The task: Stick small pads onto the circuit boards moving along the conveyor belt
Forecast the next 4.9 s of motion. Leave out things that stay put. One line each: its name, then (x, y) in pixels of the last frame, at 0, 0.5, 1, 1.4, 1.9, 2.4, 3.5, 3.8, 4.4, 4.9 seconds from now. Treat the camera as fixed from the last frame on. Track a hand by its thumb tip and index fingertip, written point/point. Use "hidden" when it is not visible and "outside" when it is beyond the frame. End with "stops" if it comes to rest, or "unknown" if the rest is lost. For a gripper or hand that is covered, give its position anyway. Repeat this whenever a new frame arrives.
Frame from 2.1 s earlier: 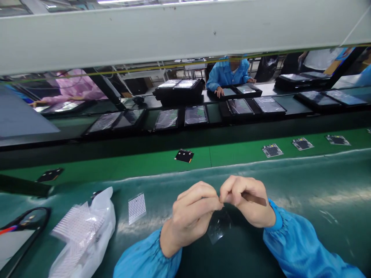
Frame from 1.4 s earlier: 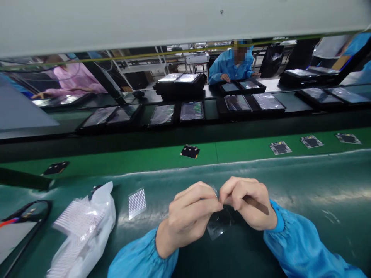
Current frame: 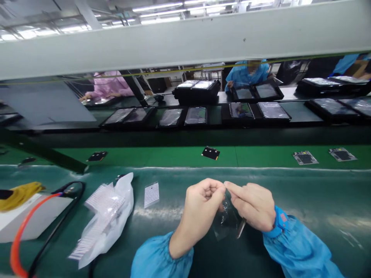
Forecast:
metal tweezers: (242, 226) (241, 217) (241, 209) (250, 197) (248, 208) (247, 209) (248, 187) (251, 190) (257, 213) (262, 223)
clear plastic sheet with a row of small pads: (225, 215) (217, 226) (210, 237) (224, 219) (227, 218) (225, 227) (226, 217) (230, 216) (228, 210) (228, 206)

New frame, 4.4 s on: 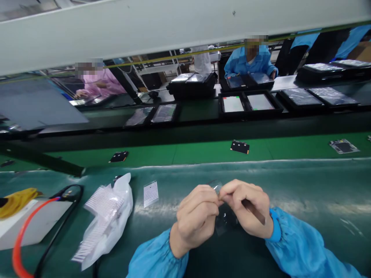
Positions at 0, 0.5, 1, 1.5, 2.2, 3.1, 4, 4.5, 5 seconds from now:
metal tweezers: (253, 211) (258, 223) (264, 245) (265, 247) (255, 236) (232, 229) (253, 187) (259, 151) (262, 135)
black circuit board: (240, 147) (240, 147) (240, 147) (240, 147) (240, 147) (240, 147) (240, 147) (272, 142) (246, 143)
left hand: (216, 201)/(220, 218) (218, 207)/(220, 219) (218, 216)/(221, 229) (217, 222)/(218, 234) (213, 200)/(216, 206) (217, 188)/(216, 196) (203, 177)/(204, 183) (176, 175)/(173, 172) (205, 188)/(203, 180)
right hand: (227, 198)/(238, 214) (230, 202)/(239, 223) (232, 209)/(240, 234) (232, 210)/(239, 235) (231, 204)/(233, 220) (227, 202)/(226, 208) (224, 182)/(233, 184) (275, 146)/(274, 138) (254, 137)/(256, 142)

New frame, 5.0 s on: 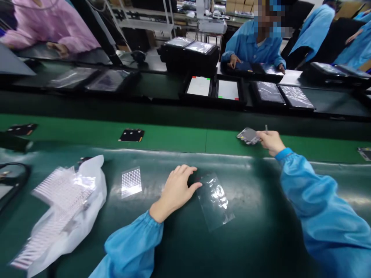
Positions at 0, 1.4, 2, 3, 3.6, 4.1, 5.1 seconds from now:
metal tweezers: (267, 130) (236, 169) (248, 152) (237, 158) (245, 127) (246, 127) hidden
clear plastic sheet with a row of small pads: (215, 201) (222, 188) (221, 187) (218, 187) (221, 186) (222, 186) (222, 181)
black circuit board: (249, 137) (257, 136) stops
left hand: (198, 181)/(197, 171) (219, 172)/(220, 169) (219, 167)/(220, 169) (219, 168)/(220, 171) (217, 165)/(218, 169) (217, 166)/(218, 169) (217, 166)/(215, 169)
right hand: (257, 131)/(258, 137) (223, 171)/(225, 172) (249, 141)/(236, 156) (224, 162)/(227, 164) (235, 127)/(240, 129) (237, 128)/(239, 130) (245, 140)/(238, 133)

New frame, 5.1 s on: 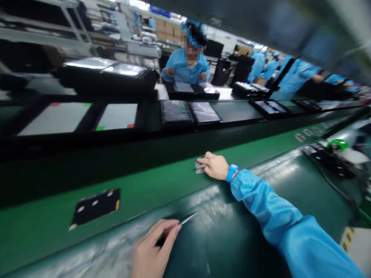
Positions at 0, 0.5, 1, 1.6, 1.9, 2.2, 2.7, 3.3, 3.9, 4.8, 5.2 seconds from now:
metal tweezers: hidden hidden hidden hidden hidden hidden (164, 187) (170, 178) (178, 184) (183, 194) (180, 199)
clear plastic sheet with a row of small pads: (191, 243) (183, 241) (175, 238) (177, 236) (179, 237) (180, 247) (182, 239) (182, 238) (179, 244) (177, 242) (174, 248)
black circuit board: (96, 207) (96, 207) (96, 207) (96, 207) (96, 207) (96, 207) (135, 198) (167, 183) (153, 195) (149, 201) (149, 201)
right hand: (206, 167)/(197, 161) (189, 187)/(180, 188) (176, 210)/(173, 204) (176, 208)/(176, 208) (180, 206)/(179, 204) (175, 185)/(170, 181) (163, 196)/(152, 180) (168, 192)/(163, 174) (177, 190)/(173, 176) (169, 207)/(175, 198) (167, 210)/(171, 209)

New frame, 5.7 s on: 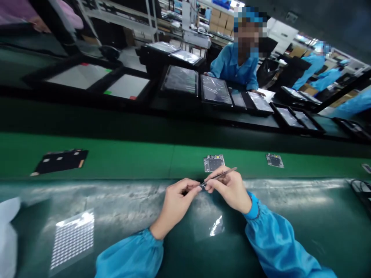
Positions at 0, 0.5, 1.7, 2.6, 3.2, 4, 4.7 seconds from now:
metal tweezers: (219, 176) (224, 176) (244, 155) (247, 155) (238, 165) (221, 177) (222, 175)
clear plastic sheet with a row of small pads: (208, 212) (210, 212) (211, 209) (214, 209) (215, 209) (210, 211) (210, 213)
right hand: (210, 180)/(212, 180) (211, 180)/(212, 181) (232, 157)/(235, 159) (237, 154)/(240, 156) (244, 165)/(236, 159) (210, 184)/(212, 181) (208, 180)/(211, 182)

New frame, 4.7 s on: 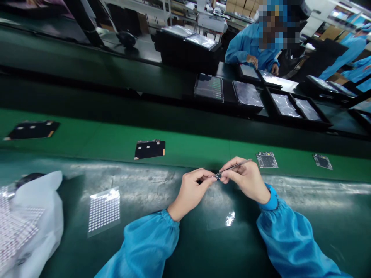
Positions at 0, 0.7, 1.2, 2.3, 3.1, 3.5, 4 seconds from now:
metal tweezers: (235, 167) (190, 140) (182, 147) (230, 137) (226, 138) (230, 138) (234, 143)
clear plastic sheet with a row of small pads: (221, 202) (201, 225) (199, 229) (203, 223) (219, 210) stops
black circuit board: (150, 149) (150, 149) (158, 153) (220, 147) stops
left hand: (214, 178)/(216, 181) (195, 203)/(196, 200) (191, 204)/(192, 202) (191, 200)/(193, 198) (209, 190)/(210, 188) stops
right hand: (220, 171)/(222, 173) (182, 142)/(180, 141) (171, 162)/(171, 148) (221, 136)/(215, 136) (218, 136)/(222, 138) (221, 139)/(225, 141) (233, 143)/(227, 143)

